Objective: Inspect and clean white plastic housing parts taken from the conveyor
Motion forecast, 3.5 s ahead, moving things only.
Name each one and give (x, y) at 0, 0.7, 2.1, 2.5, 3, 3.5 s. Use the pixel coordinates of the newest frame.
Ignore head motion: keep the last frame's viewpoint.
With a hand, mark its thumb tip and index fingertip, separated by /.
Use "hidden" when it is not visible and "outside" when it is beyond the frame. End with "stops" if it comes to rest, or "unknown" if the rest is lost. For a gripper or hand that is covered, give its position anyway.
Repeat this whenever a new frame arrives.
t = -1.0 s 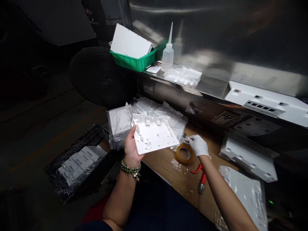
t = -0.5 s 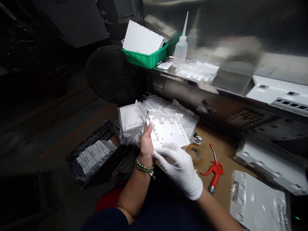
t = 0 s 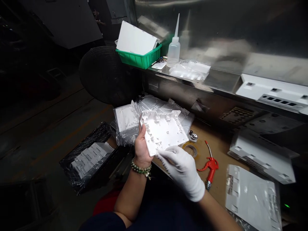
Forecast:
white plastic housing: hidden (155, 133) (169, 154) (164, 156) (145, 146) (121, 184)
red air blow gun: (211, 166) (211, 166) (211, 166) (211, 166) (222, 168) (231, 170)
small white wipe: (158, 153) (193, 145) (176, 136) (190, 136) (189, 152) (189, 152)
right hand: (163, 156)/(160, 152) (196, 149)/(193, 144) (180, 142)/(179, 135) (189, 138)/(190, 137) (204, 159)/(204, 157) (218, 168)/(210, 161)

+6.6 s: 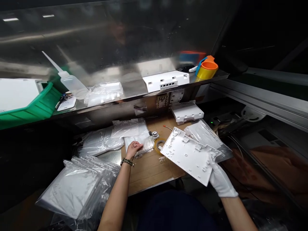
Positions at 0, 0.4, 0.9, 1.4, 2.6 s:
white plastic housing: (190, 155) (166, 157) (160, 152) (158, 152) (157, 153)
left hand: (143, 144)/(140, 145) (146, 145)/(145, 145) (139, 141)/(138, 141) (146, 143)/(145, 144) (137, 136)/(136, 135)
right hand: (208, 155)/(198, 153) (174, 160)/(173, 155) (166, 157)/(165, 150) (166, 158)/(165, 150) (164, 158)/(164, 153)

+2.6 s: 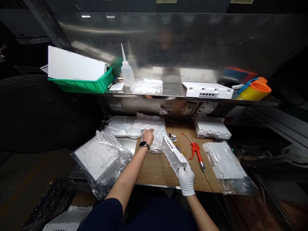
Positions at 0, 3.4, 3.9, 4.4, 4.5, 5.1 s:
white plastic housing: hidden (260, 167) (209, 155) (193, 157) (187, 156) (183, 154)
left hand: (157, 133)/(156, 132) (213, 140)/(230, 142) (178, 167)/(175, 143) (153, 156)/(161, 145) (150, 152)/(162, 147) (150, 150)/(161, 145)
right hand: (181, 162)/(181, 158) outside (246, 166)/(252, 163) (224, 150)/(222, 144) (217, 145)/(214, 139) (208, 142)/(205, 134)

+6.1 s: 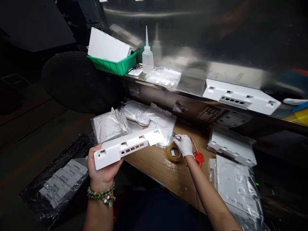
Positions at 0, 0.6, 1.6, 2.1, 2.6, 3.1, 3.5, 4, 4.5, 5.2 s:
left hand: (103, 145)/(109, 139) (107, 143)/(112, 137) (108, 146)/(111, 141) (107, 148)/(112, 140) (107, 149)/(111, 143) (105, 150)/(110, 143) (106, 151)/(110, 145) (107, 150)/(111, 144) (105, 151)/(107, 146) (100, 153)/(103, 148)

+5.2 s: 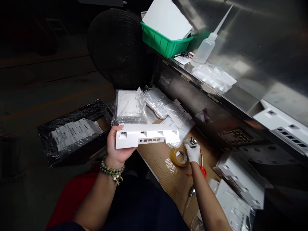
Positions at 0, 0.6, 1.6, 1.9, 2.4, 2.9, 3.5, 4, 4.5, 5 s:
white plastic housing: (147, 135) (141, 140) (141, 147) (142, 146) (141, 146) (146, 142) (148, 141) (152, 141) (156, 140) (164, 144)
small white wipe: (178, 154) (178, 154) (178, 154) (178, 154) (178, 154) (178, 153) (180, 153) (191, 141) (202, 137) (198, 153)
left hand: (125, 127)/(129, 123) (118, 132)/(121, 130) (120, 141)/(121, 135) (121, 140)/(122, 135) (121, 140)/(124, 132) (123, 134)/(127, 131) (126, 132)/(130, 128) (126, 134)/(132, 128) (131, 136)/(136, 126) (143, 147)/(139, 129)
right hand: (185, 144)/(189, 142) (184, 145)/(191, 141) (186, 142)/(190, 142) (185, 142)/(190, 140) (191, 141)/(193, 139) (180, 155)/(179, 156) (183, 156)/(182, 155) (194, 141)/(191, 141) (204, 139)/(202, 137) (203, 156)/(205, 154)

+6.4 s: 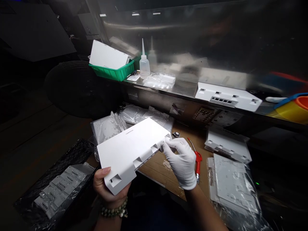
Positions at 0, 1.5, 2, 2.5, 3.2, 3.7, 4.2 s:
white plastic housing: (133, 151) (139, 147) (132, 146) (140, 149) (154, 153) (155, 152) (159, 144)
small white wipe: (164, 142) (167, 145) (120, 171) hidden hidden hidden hidden
left hand: (111, 166)/(107, 153) (109, 155)/(115, 150) (115, 154)/(126, 145) (107, 166)/(114, 149) (140, 160)/(134, 153) (127, 156)/(133, 154) (138, 144)/(146, 137)
right hand: (164, 144)/(163, 145) (168, 151)/(171, 144) (127, 177)/(121, 171) (182, 135)/(178, 132) (192, 139)/(186, 139) unknown

